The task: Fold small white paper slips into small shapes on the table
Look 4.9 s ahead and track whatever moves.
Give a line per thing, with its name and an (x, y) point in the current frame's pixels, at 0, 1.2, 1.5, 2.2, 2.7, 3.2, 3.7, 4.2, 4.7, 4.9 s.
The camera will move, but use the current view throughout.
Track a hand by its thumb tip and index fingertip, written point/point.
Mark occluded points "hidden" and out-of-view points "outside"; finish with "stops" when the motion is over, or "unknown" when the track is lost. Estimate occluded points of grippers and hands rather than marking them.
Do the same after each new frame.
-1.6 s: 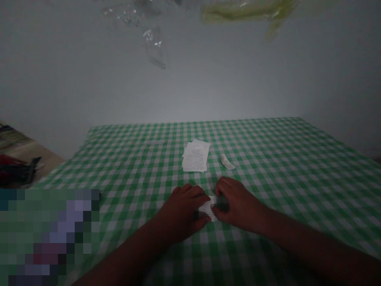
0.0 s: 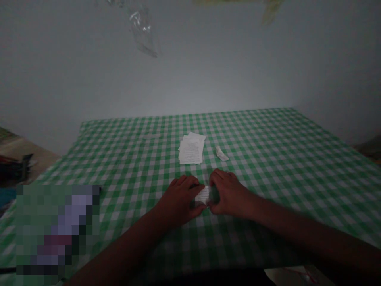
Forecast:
left hand: (202, 208)/(206, 188) (204, 208)/(206, 189) (203, 208)/(206, 190) (204, 207)/(207, 189) (204, 208)/(207, 189) (201, 211)/(206, 189) (202, 203)/(202, 197) (200, 198)/(207, 188) (202, 198)/(208, 184) (202, 197)/(209, 182)
right hand: (211, 203)/(212, 189) (213, 202)/(214, 189) (212, 196)/(214, 187) (213, 202)/(214, 188) (211, 194)/(214, 185) (211, 181)/(215, 181) (209, 202)/(206, 194) (209, 200)/(207, 195) (208, 195)/(207, 192) (208, 195)/(208, 193)

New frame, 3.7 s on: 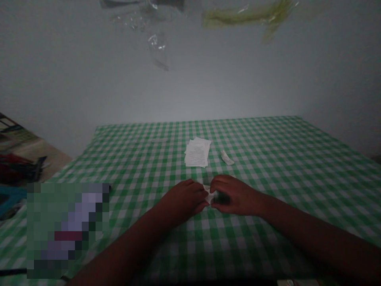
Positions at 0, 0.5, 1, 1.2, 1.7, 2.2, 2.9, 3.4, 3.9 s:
small white printed paper slip: (208, 195) (208, 192) (206, 191) (208, 189) (208, 186) (211, 188) (208, 188) (207, 189) (206, 185)
left hand: (207, 205)/(207, 199) (205, 200)/(212, 190) (207, 199)/(214, 185) (207, 199)/(214, 183) (208, 199)/(210, 182) (204, 209)/(213, 195) (203, 217)/(213, 201) (206, 222)/(214, 201) (204, 226)/(214, 198)
right hand: (214, 205)/(211, 196) (214, 202)/(212, 197) (213, 197)/(213, 194) (213, 197)/(213, 195) (213, 198)/(209, 197) (221, 197)/(218, 197) (219, 191)/(215, 188) (219, 194)/(213, 193) (219, 196)/(210, 189)

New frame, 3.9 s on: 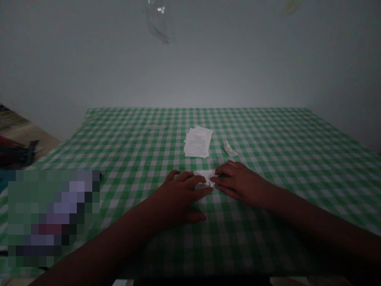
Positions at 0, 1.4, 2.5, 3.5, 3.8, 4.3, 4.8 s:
left hand: (202, 219)/(214, 191) (200, 211)/(210, 192) (199, 210)/(210, 192) (200, 212)/(213, 192) (199, 212)/(212, 192) (202, 212)/(210, 191) (203, 211)/(211, 192)

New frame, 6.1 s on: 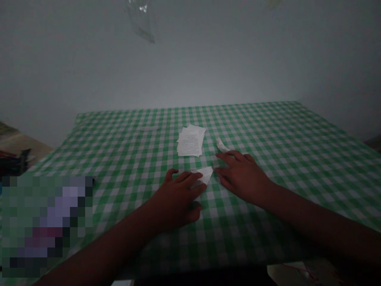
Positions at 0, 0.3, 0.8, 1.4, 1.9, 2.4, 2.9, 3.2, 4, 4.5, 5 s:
left hand: (198, 207)/(207, 189) (199, 211)/(211, 190) (197, 209)/(210, 191) (197, 210)/(210, 191) (195, 211)/(210, 192) (191, 208)/(207, 193) stops
right hand: (220, 176)/(216, 172) (211, 183)/(210, 170) (213, 176)/(214, 168) (213, 175)/(215, 168) (214, 173)/(216, 167) (210, 186)/(214, 175) (213, 170)/(218, 166) (214, 167)/(218, 165) (213, 171)/(218, 167) (211, 180)/(216, 174) (212, 177)/(216, 170)

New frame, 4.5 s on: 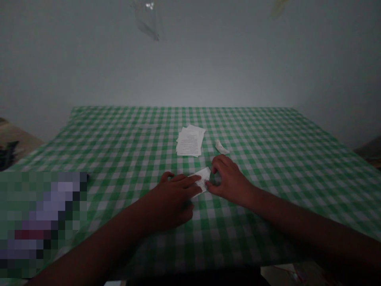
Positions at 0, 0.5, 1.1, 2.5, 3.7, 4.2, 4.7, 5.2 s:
left hand: (188, 206)/(205, 193) (188, 205)/(204, 193) (188, 205)/(205, 192) (187, 194)/(200, 186) (192, 188)/(194, 188) (194, 184)/(196, 186) (195, 183)/(196, 185) (194, 183)/(195, 181)
right hand: (209, 181)/(214, 174) (210, 178)/(215, 171) (211, 173)/(216, 169) (211, 183)/(212, 181) (210, 197)/(197, 192) (214, 198)/(200, 197) stops

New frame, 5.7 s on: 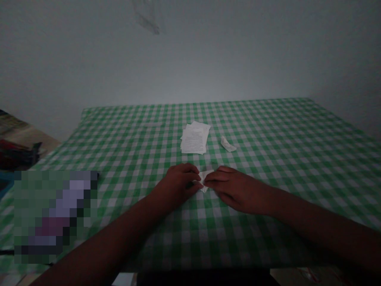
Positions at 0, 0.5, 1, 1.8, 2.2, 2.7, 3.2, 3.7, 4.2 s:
left hand: (201, 186)/(202, 182) (202, 187)/(203, 182) (201, 185)/(201, 183) (189, 181)/(200, 182) (197, 187)/(201, 182) (186, 188)/(201, 187) (199, 191)/(204, 182) (203, 191)/(206, 183) (204, 193)/(206, 183)
right hand: (218, 193)/(201, 186) (217, 192)/(199, 182) (204, 191)/(201, 187) (204, 191)/(204, 186) (213, 187)/(202, 187) (207, 196)/(206, 186) (208, 178)/(209, 173) (209, 179)/(215, 176) (209, 178)/(214, 175)

